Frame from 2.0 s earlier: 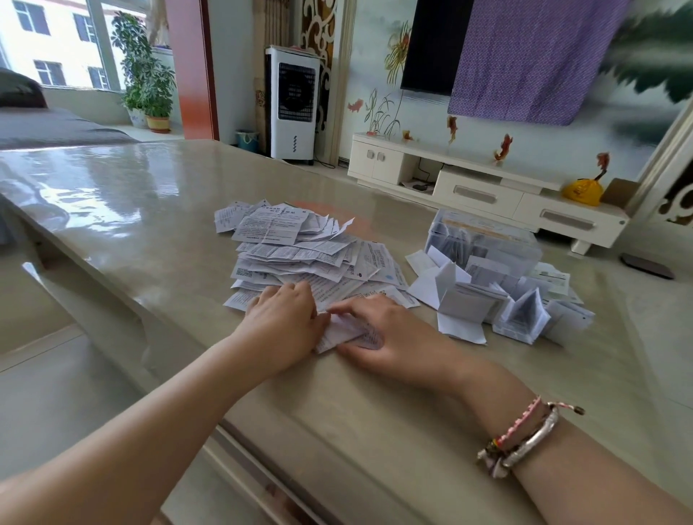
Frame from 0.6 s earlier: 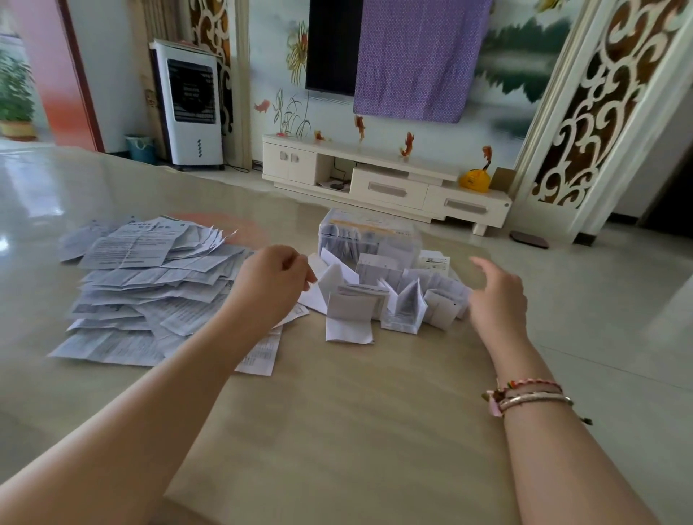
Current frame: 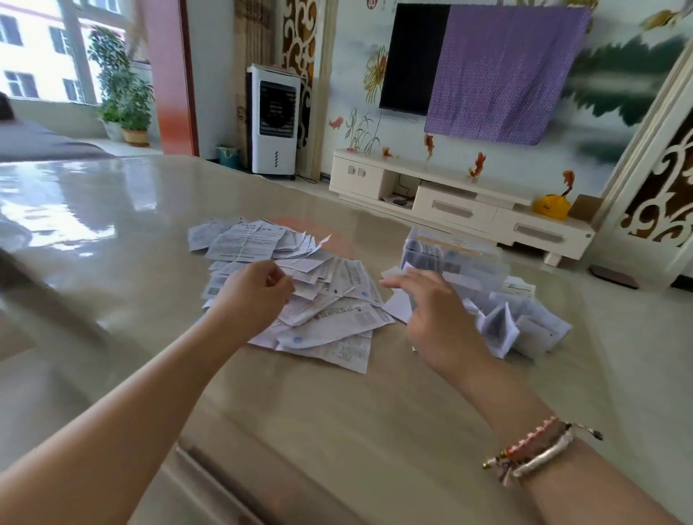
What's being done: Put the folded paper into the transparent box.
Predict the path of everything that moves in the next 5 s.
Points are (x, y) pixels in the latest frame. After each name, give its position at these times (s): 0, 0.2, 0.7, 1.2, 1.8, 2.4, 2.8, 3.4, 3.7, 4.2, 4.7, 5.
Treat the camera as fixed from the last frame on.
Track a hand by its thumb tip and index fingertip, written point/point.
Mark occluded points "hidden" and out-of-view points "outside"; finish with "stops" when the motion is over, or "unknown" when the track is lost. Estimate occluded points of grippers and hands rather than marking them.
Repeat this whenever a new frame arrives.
white printed leaflet: (245, 242) (245, 242) (240, 242) (258, 266) (341, 320) (344, 344) (343, 345) (345, 347) (350, 349) (353, 352) stops
left hand: (283, 276)/(287, 290) (257, 269)/(258, 281) (186, 266)/(199, 266) (250, 295)/(250, 256) (315, 331)/(306, 327) (338, 350)/(340, 329) (338, 342)/(344, 337) (324, 321)/(315, 314) (342, 325)/(326, 326) (320, 339)/(328, 327) (351, 343)/(327, 333) (349, 342)/(327, 331)
right hand: (424, 311)/(381, 279) (362, 302)/(329, 281) (239, 265)/(250, 233) (296, 281)/(291, 283) (361, 322)/(372, 295) (357, 351)/(346, 334) (362, 343)/(349, 340) (360, 337)/(373, 326) (368, 340)/(356, 328) (384, 351)/(365, 318) (365, 359)/(349, 339) (382, 357)/(355, 347)

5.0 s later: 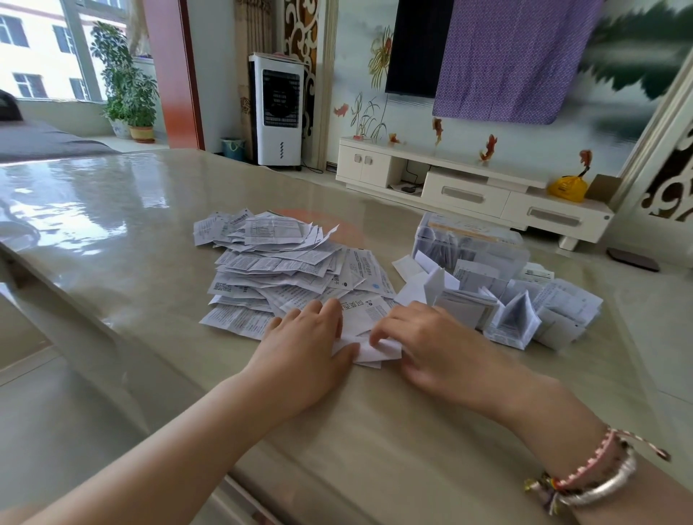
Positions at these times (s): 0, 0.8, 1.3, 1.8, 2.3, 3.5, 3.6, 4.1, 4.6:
white printed leaflet: (368, 349) (349, 350) (350, 352) (367, 339) (396, 337) hidden hidden hidden (460, 328)
small white printed leaflet: (274, 231) (274, 231) (274, 231) (274, 231) (274, 231) (269, 231) (270, 233) (262, 260) (336, 298)
left hand: (362, 336)/(339, 326) (336, 337)/(325, 327) (335, 337)/(326, 326) (320, 303)/(324, 308) (313, 300)/(318, 310) (218, 263)/(225, 253) (210, 263)/(217, 253) (238, 283)/(227, 228) (299, 303)/(294, 320)
right hand: (397, 351)/(368, 342) (344, 360)/(358, 320) (352, 358)/(358, 339) (381, 352)/(364, 332) (391, 342)/(375, 320) (267, 258)/(272, 251) (260, 258)/(265, 251) (268, 282)/(261, 270) (348, 318)/(346, 257)

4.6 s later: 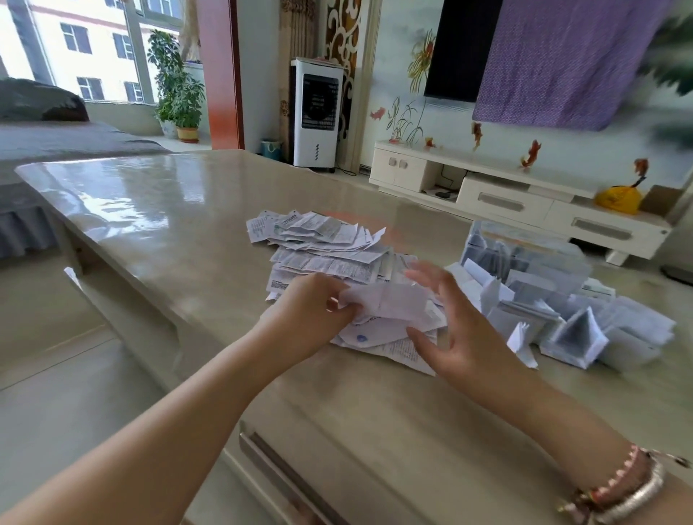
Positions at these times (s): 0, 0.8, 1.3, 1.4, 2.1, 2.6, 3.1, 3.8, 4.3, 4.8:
small white printed leaflet: (388, 302) (407, 337) (397, 340) (398, 337) (406, 339) (412, 340) (409, 339) (398, 340) (396, 346) (427, 350)
left hand: (356, 305)/(353, 322) (385, 330)/(389, 306) (406, 346)/(388, 331) (402, 339)/(389, 333) (384, 321)/(371, 309) (384, 320)/(373, 314) (383, 318)/(377, 313) (373, 322)/(375, 314) stops
right hand: (406, 323)/(409, 263) (410, 340)/(408, 309) (420, 341)/(408, 326) (422, 335)/(411, 325) (409, 328)/(419, 301) (445, 339)/(434, 300) (435, 346)/(414, 333) (395, 350)/(401, 312) (404, 332)/(419, 314) (397, 357)/(387, 339)

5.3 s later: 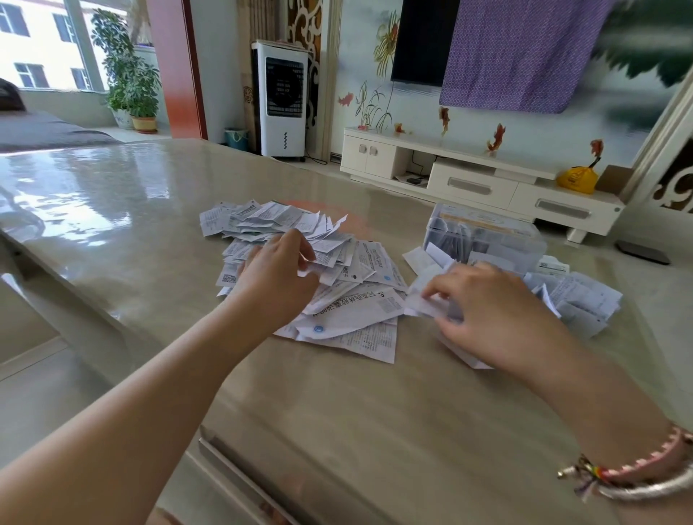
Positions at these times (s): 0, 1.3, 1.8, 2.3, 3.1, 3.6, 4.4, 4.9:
small white printed leaflet: (431, 304) hidden hidden hidden hidden (469, 331) stops
thin white printed leaflet: hidden (258, 218) (241, 219) (287, 260) (354, 319) (353, 319) (353, 328) (356, 320)
white leaflet with bold title and round logo: hidden hidden hidden hidden (315, 281) (331, 350) stops
left hand: (316, 264)/(313, 252) (220, 265)/(220, 247) (210, 264)/(208, 247) (269, 286)/(266, 240) (345, 315)/(318, 336) (339, 326)/(315, 293) (348, 321)/(347, 321) (333, 302)/(313, 316)
right hand: (429, 300)/(415, 285) (270, 225)/(271, 204) (258, 231)/(258, 228) (336, 284)/(319, 281) (364, 320)/(352, 320) (360, 326)/(373, 284) (367, 329)/(357, 328) (364, 309)/(381, 314)

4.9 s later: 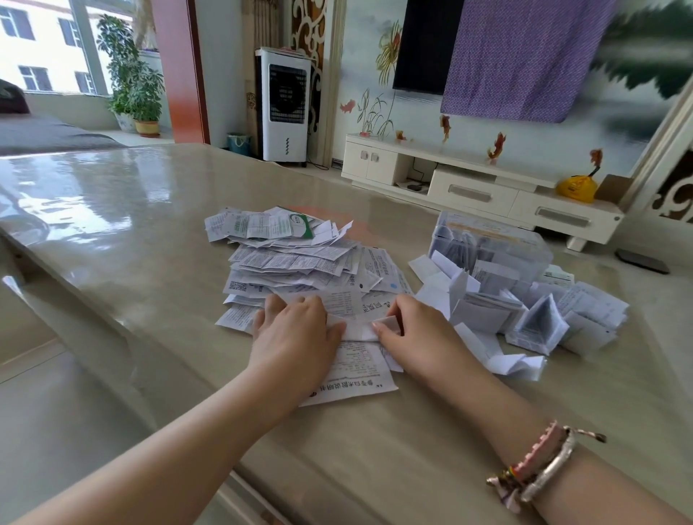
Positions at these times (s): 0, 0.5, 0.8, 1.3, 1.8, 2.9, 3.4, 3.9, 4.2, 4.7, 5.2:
thin white printed leaflet: (364, 329) (366, 330) (370, 332) (366, 333) (339, 332) (367, 313) (374, 317) (383, 306) (384, 318) hidden hidden
white leaflet with bold title and round logo: (352, 362) (352, 362) (352, 362) (352, 362) (352, 362) (352, 362) (352, 362) (352, 362) (329, 345) (328, 331) (331, 325)
left hand: (341, 311)/(321, 324) (341, 314)/(316, 316) (341, 315)/(315, 319) (337, 315)/(307, 311) (308, 310)/(298, 310) (354, 318)/(352, 305) (368, 309)/(361, 331) (377, 303)/(364, 323) (331, 313)/(303, 277) (321, 283)/(313, 284) (320, 289)/(319, 281)
right hand: (372, 318)/(389, 323) (355, 322)/(383, 298) (396, 323)/(404, 296) (383, 328)/(375, 310) (365, 348)/(354, 346) (359, 326)/(374, 302) (375, 301)/(386, 316) (397, 293)/(390, 288) (399, 297)/(399, 261) (377, 300)/(387, 280) (388, 333)/(358, 305)

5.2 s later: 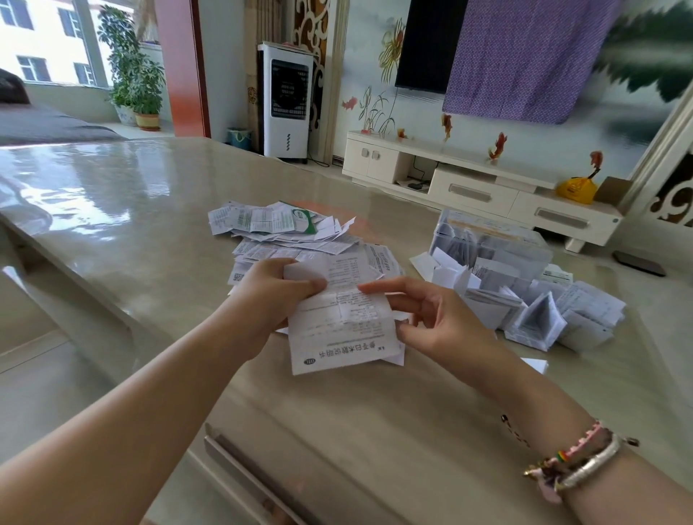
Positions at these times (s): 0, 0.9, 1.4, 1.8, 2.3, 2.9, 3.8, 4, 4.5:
white leaflet with bold title and round logo: (340, 314) (362, 302) (365, 290) (369, 289) (375, 294) (370, 302) (379, 293) (378, 288) (381, 280)
left hand: (324, 282)/(323, 274) (346, 297)/(354, 292) (354, 309)/(358, 285) (347, 279)/(361, 287) (353, 293)/(356, 281) (345, 292)/(351, 274) (363, 289)/(362, 277) (364, 282)/(362, 273) (369, 302)/(364, 298)
right hand: (390, 326)/(362, 298) (384, 303)/(397, 275) (403, 310)/(390, 283) (390, 295)/(398, 303) (400, 285)/(408, 279) (400, 313)/(376, 290) (380, 293)/(395, 313) (384, 287)/(396, 322) (391, 289)/(398, 274)

